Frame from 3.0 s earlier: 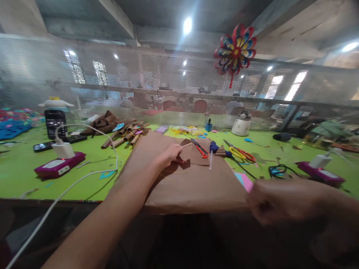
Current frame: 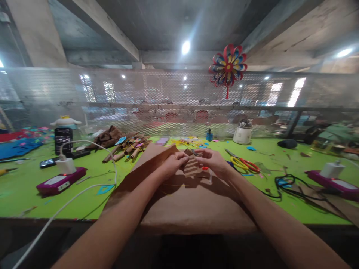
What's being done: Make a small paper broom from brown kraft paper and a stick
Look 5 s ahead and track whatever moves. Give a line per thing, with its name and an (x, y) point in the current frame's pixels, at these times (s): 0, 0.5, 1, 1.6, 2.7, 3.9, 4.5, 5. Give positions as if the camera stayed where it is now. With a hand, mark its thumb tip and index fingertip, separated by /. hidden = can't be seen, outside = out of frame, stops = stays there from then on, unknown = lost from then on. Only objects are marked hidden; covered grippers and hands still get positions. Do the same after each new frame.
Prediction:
left hand: (191, 159)/(190, 163) (193, 166)/(194, 167) (191, 166)/(191, 169) (191, 164)/(193, 167) (191, 162)/(193, 166) (195, 164)/(198, 169) (195, 163)/(197, 170) (194, 164)/(196, 166)
right hand: (197, 159)/(195, 154) (196, 161)/(195, 153) (197, 162)/(198, 163) (197, 164)/(195, 149) (196, 164)/(196, 148) (196, 163)/(196, 148) (195, 162)/(195, 145) (197, 154)/(199, 146)

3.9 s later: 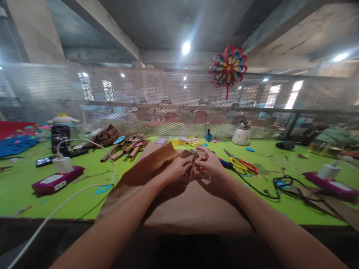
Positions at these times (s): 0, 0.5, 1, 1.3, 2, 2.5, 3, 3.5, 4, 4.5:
brown paper broom with yellow string: (191, 163) (192, 162) (191, 160) (192, 161) (193, 161) (193, 158) (192, 157) (192, 158) (189, 161) (185, 160)
left hand: (194, 164)/(197, 169) (194, 163)/(196, 171) (194, 164)/(196, 166) (197, 164)/(198, 169) (195, 163)/(192, 169) (196, 161)/(192, 167) (194, 161)/(193, 166) (195, 162)/(193, 168) (192, 162)/(191, 169) (189, 158)/(190, 165)
right hand: (195, 163)/(195, 149) (194, 163)/(194, 145) (197, 154)/(199, 146) (191, 159)/(197, 165) (202, 151)/(204, 153) (192, 158)/(194, 163) (194, 157)/(194, 162) (192, 158)/(194, 164) (187, 169)/(188, 173) (193, 156)/(192, 159)

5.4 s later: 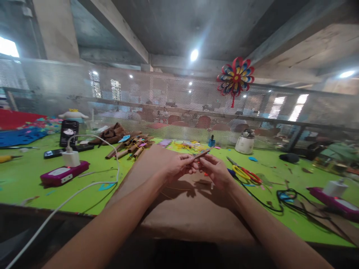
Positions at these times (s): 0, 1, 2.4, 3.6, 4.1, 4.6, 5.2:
left hand: (196, 159)/(197, 164) (195, 164)/(196, 169) (196, 164)/(197, 172) (196, 167)/(195, 172) (195, 166)/(194, 170) (197, 164)/(197, 169) (200, 165)/(199, 169)
right hand: (202, 161)/(198, 157) (204, 157)/(202, 159) (196, 164)/(196, 166) unknown

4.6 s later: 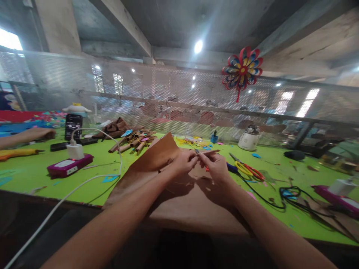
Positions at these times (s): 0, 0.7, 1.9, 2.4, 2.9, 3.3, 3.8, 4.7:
brown paper broom with yellow string: (192, 158) (198, 156) (178, 161) (179, 159) (179, 158) (182, 157) (181, 159) (193, 166)
left hand: (198, 159)/(198, 163) (201, 159)/(200, 164) (181, 145)/(181, 150) (173, 164)/(164, 166) (171, 163)/(167, 164) (174, 163)/(169, 163) (178, 165)/(172, 167) (188, 163)/(186, 166)

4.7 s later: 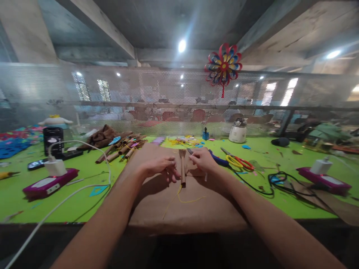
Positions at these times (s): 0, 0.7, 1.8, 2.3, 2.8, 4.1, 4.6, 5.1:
brown paper broom with yellow string: (183, 167) (178, 165) (178, 146) (181, 149) (183, 152) (203, 141) (173, 146) (176, 148)
left hand: (178, 165)/(176, 168) (164, 151)/(165, 154) (168, 145)/(172, 140) (160, 147)/(167, 141) (159, 137)/(160, 141) (187, 155)/(190, 164) (179, 147)/(183, 150) (181, 147)/(185, 152)
right hand: (190, 157)/(194, 164) (187, 174)/(189, 177) (180, 157)/(184, 164) (186, 160)/(186, 163) (188, 162)/(193, 167) (200, 135)/(196, 140) (173, 161)/(172, 164) (189, 128)/(185, 114)

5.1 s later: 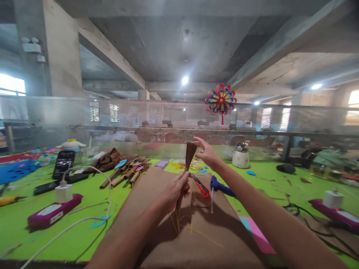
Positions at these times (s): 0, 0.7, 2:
brown paper broom with yellow string: (186, 175) (177, 172) (171, 163)
left hand: (190, 174)/(193, 178) (182, 167)/(185, 170) (177, 160)/(176, 166)
right hand: (196, 155)/(192, 141) (188, 180)/(184, 188) unknown

